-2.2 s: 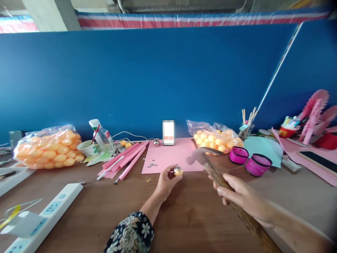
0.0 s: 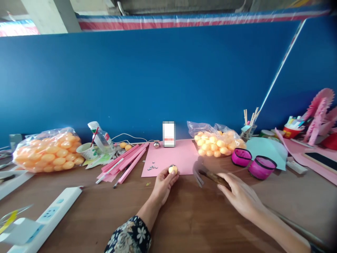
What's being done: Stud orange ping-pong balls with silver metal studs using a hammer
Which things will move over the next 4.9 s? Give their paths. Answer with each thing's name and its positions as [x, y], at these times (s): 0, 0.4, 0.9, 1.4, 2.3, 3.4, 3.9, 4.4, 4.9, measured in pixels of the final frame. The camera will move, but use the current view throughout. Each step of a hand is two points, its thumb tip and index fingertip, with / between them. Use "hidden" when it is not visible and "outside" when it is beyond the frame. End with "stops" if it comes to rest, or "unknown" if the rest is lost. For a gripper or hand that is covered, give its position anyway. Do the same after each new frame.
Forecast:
orange ping-pong ball partly covered with silver studs: [173, 170] [175, 171] [184, 188] [186, 221] [186, 216] [177, 171] stops
left hand: [175, 172]/[176, 166] [176, 172]/[175, 164] [183, 195]/[187, 178] [178, 231]/[198, 214] [179, 224]/[196, 209] [179, 175]/[176, 164] [181, 177]/[178, 166] stops
right hand: [221, 184]/[217, 177] [225, 184]/[222, 178] [216, 177]/[215, 167] [157, 169]/[155, 167] [161, 164]/[161, 165] [185, 170]/[184, 173] [183, 173]/[182, 174] stops

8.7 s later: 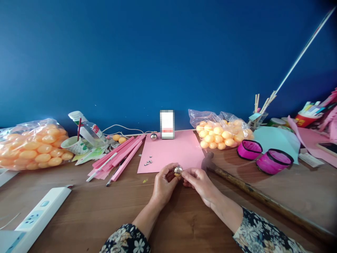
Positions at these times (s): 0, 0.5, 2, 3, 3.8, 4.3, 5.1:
orange ping-pong ball partly covered with silver studs: [178, 171] [178, 172] [179, 171] [179, 171] [180, 173] [180, 172] [179, 179]
left hand: [181, 177]/[177, 165] [181, 177]/[178, 165] [178, 171]/[179, 163] [176, 169]/[178, 163] [179, 171]/[179, 164] [178, 169]/[179, 163] [176, 178]/[176, 170]
right hand: [182, 172]/[182, 177] [181, 173]/[182, 176] [182, 175]/[181, 168] [180, 177]/[180, 165] [179, 176]/[180, 168] stops

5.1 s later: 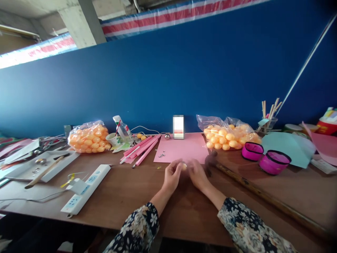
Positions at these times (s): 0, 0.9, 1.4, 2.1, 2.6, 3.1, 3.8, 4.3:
orange ping-pong ball partly covered with silver studs: [184, 167] [171, 168] [172, 167] [175, 157] [182, 157] stops
left hand: [181, 164]/[182, 160] [168, 163]/[170, 160] [169, 163]/[172, 161] [172, 155]/[173, 151] [179, 156]/[179, 152] [182, 158]/[181, 153] stops
right hand: [189, 166]/[186, 160] [166, 150]/[165, 149] [168, 152]/[167, 153] [186, 156]/[185, 156] [187, 157]/[186, 159] stops

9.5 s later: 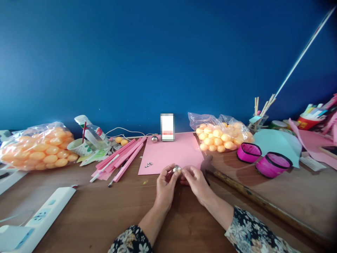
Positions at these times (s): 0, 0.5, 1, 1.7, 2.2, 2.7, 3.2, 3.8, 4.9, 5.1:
left hand: [178, 173]/[174, 165] [172, 169]/[169, 163] [174, 171]/[171, 164] stops
right hand: [182, 169]/[182, 172] outside [184, 213]/[185, 218] [179, 169]/[178, 169] [179, 171]/[177, 171] [178, 170]/[177, 172] [178, 170]/[176, 172] [178, 170]/[176, 173] [178, 170]/[178, 176] [178, 170]/[178, 175]

